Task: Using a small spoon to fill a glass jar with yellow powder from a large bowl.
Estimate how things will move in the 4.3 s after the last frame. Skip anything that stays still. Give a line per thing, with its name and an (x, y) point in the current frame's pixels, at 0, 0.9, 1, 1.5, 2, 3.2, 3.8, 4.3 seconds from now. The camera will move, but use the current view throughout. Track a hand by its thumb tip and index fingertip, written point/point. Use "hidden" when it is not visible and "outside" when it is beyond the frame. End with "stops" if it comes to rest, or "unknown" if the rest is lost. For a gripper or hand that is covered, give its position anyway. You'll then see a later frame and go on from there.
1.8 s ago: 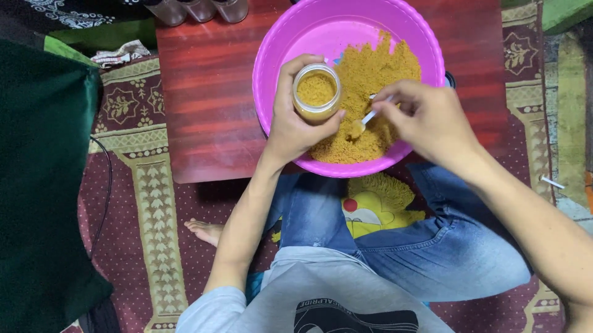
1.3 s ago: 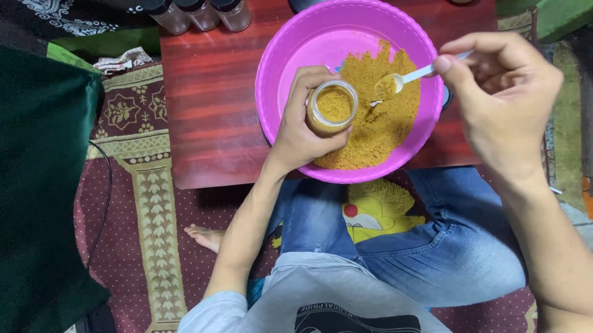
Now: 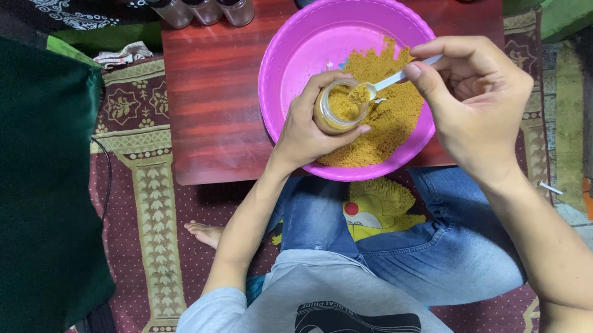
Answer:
small glass jar of yellow powder: (342, 106) (340, 110) (340, 110) (323, 98) (329, 91) (322, 90) (337, 103) (329, 91)
small white plastic spoon: (396, 78) (366, 101) (372, 99) (379, 112) (397, 104) (380, 114) (367, 89) (367, 125)
left hand: (363, 132)/(345, 76) (352, 139)/(347, 70) (351, 140)/(345, 70) (349, 119)/(313, 65) (339, 121)/(325, 56) (345, 115)/(319, 53) (352, 129)/(334, 62) (348, 118)/(326, 60)
right hand: (410, 72)/(421, 47) (379, 97)/(381, 84) (389, 92)/(392, 79) (391, 112)/(383, 100) (409, 97)/(408, 84) (389, 109)/(383, 103) (386, 85)/(384, 72) (375, 124)/(366, 120)

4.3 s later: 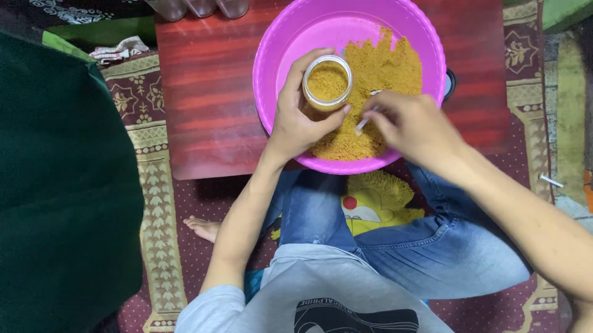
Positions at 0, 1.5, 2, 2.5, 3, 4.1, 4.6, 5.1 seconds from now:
small glass jar of yellow powder: (327, 84) (327, 90) (334, 93) (330, 91) (329, 90) (340, 93) (340, 102) (343, 100)
small white plastic spoon: (366, 118) (370, 127) (441, 62) (415, 67) (382, 112) (435, 66) (418, 71) (366, 89)
left hand: (347, 112)/(324, 52) (351, 108)/(324, 57) (350, 120)/(336, 62) (349, 118)/(322, 59) (348, 118)/(330, 56) (356, 125)/(343, 58) (351, 132)/(349, 69) (362, 130)/(349, 62)
right hand: (374, 118)/(365, 114) (378, 124)/(371, 121) (465, 56)/(481, 40) (433, 61)/(441, 47) (398, 106)/(390, 100) (457, 59)/(468, 39) (436, 67)/(452, 49) (394, 94)/(380, 92)

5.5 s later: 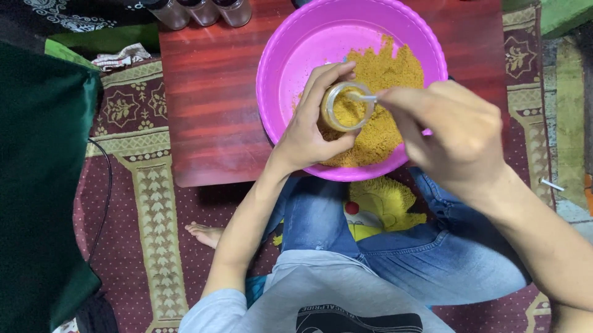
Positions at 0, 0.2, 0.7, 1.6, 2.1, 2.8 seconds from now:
small glass jar of yellow powder: (347, 106) (345, 102) (339, 109) (342, 104) (339, 108) (332, 108)
small white plastic spoon: (372, 98) (376, 99) (353, 112) (351, 102) stops
left hand: (355, 134)/(350, 67) (361, 130)/(345, 68) (365, 139)/(340, 79) (364, 134)/(351, 74) (364, 137)/(337, 79) (359, 127)/(326, 78)
right hand: (394, 102)/(385, 95) (392, 102)/(395, 85) (380, 128)/(366, 117) (374, 121)/(361, 108) (374, 116)/(362, 106) (371, 119)/(360, 112)

